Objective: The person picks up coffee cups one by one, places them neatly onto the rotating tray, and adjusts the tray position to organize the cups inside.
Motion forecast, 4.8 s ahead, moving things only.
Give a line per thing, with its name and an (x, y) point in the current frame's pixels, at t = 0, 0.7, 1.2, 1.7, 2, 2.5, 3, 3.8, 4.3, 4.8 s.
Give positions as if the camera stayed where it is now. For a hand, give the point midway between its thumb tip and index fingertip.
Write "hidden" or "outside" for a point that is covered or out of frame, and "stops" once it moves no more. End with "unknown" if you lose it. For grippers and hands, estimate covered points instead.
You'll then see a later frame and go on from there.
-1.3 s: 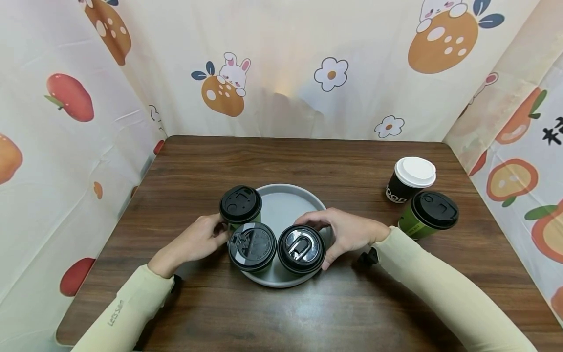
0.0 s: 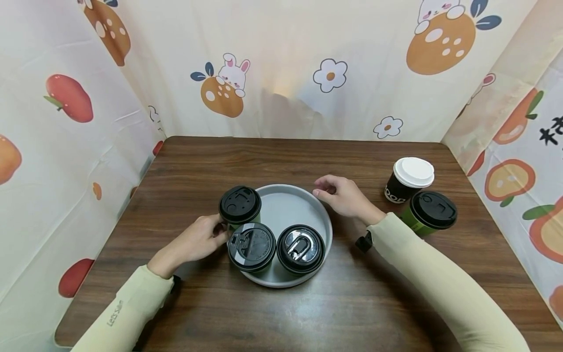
green cup with black lid: (241, 209) (241, 209) (241, 209) (241, 209) (243, 207) (243, 205) (246, 202) (250, 197) (253, 194) (257, 193)
green cup with black lid: (252, 247) (252, 247) (252, 247) (252, 247) (251, 246) (248, 245) (246, 242) (242, 236) (240, 231) (239, 227)
green cup with black lid: (300, 249) (300, 249) (300, 249) (300, 249) (299, 251) (295, 252) (292, 253) (282, 255) (276, 255) (270, 255)
left hand: (228, 232) (228, 233) (228, 233) (228, 232) (229, 230) (229, 226) (229, 220) (223, 214) stops
right hand: (314, 189) (308, 190) (305, 192) (305, 194) (306, 195) (309, 198) (312, 202) (319, 209) (322, 214) (326, 219)

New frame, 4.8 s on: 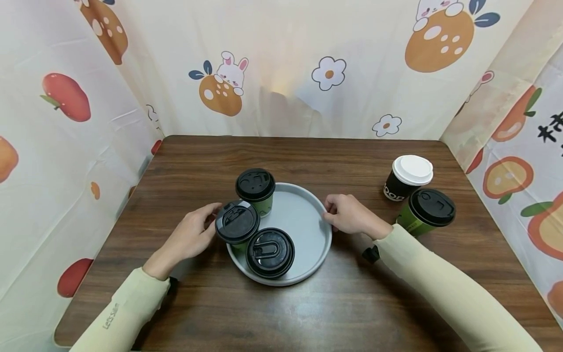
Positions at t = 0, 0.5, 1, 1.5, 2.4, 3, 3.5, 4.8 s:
green cup with black lid: (256, 192) (260, 190) (265, 188) (270, 187) stops
green cup with black lid: (238, 226) (238, 222) (238, 216) (239, 210) (241, 206) stops
green cup with black lid: (270, 253) (265, 252) (259, 250) (253, 248) stops
left hand: (219, 213) (220, 215) (219, 217) (222, 222) (227, 232) stops
right hand: (325, 217) (328, 222) (329, 231) (330, 239) (330, 244) (329, 245) (330, 228) (386, 189)

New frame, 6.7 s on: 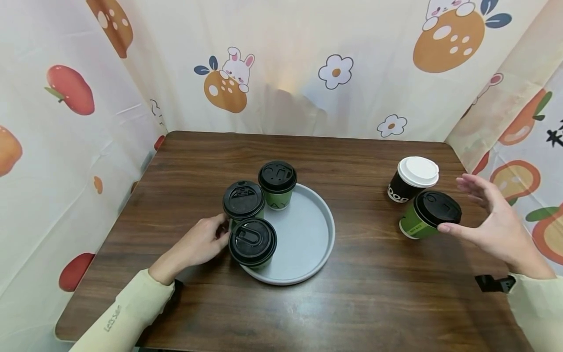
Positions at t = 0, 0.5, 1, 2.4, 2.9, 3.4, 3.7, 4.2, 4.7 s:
green cup with black lid: (430, 215) (430, 215) (430, 215) (431, 216) (425, 215) (409, 213) (400, 213) (390, 212) (381, 212)
right hand: (455, 202) (449, 212) (444, 215) (429, 223) (423, 222) (406, 221) (397, 220) (387, 220) (377, 219)

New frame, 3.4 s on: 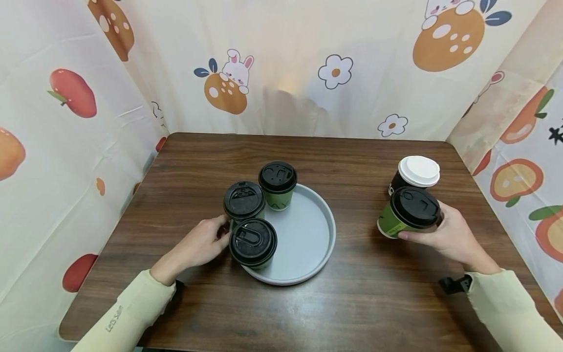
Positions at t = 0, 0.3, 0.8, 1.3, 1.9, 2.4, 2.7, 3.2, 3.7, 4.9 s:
green cup with black lid: (409, 212) (400, 212) (390, 212) (380, 212) (371, 212) (362, 211) (357, 212) (344, 216) (332, 220) (313, 233)
right hand: (407, 221) (398, 220) (387, 220) (377, 219) (369, 221) (360, 220) (355, 221) (342, 225) (329, 229) (312, 243)

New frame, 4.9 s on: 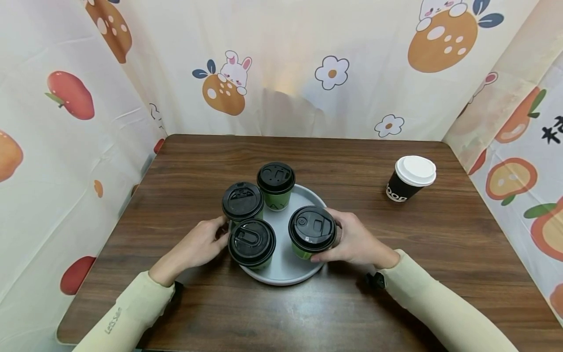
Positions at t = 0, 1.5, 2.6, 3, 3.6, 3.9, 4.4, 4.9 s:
green cup with black lid: (311, 233) (303, 241) stops
right hand: (310, 242) (301, 251) (301, 254) (302, 252) (314, 244) (322, 235) (329, 224) (332, 210)

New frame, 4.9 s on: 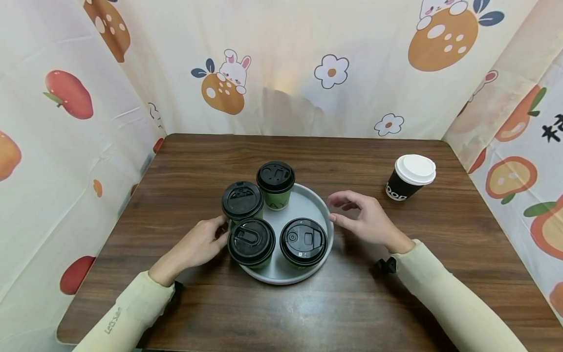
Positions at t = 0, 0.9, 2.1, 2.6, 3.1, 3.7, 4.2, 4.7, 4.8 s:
green cup with black lid: (304, 242) (304, 242) (304, 242) (304, 242) (304, 242) (301, 244) (298, 245) (294, 247) (293, 247)
left hand: (230, 232) (230, 231) (231, 231) (231, 231) (231, 231) (233, 226) (231, 220) stops
right hand: (331, 210) (324, 195) (311, 193) (310, 195) (310, 196) (312, 197) (316, 200) (320, 204) (320, 205)

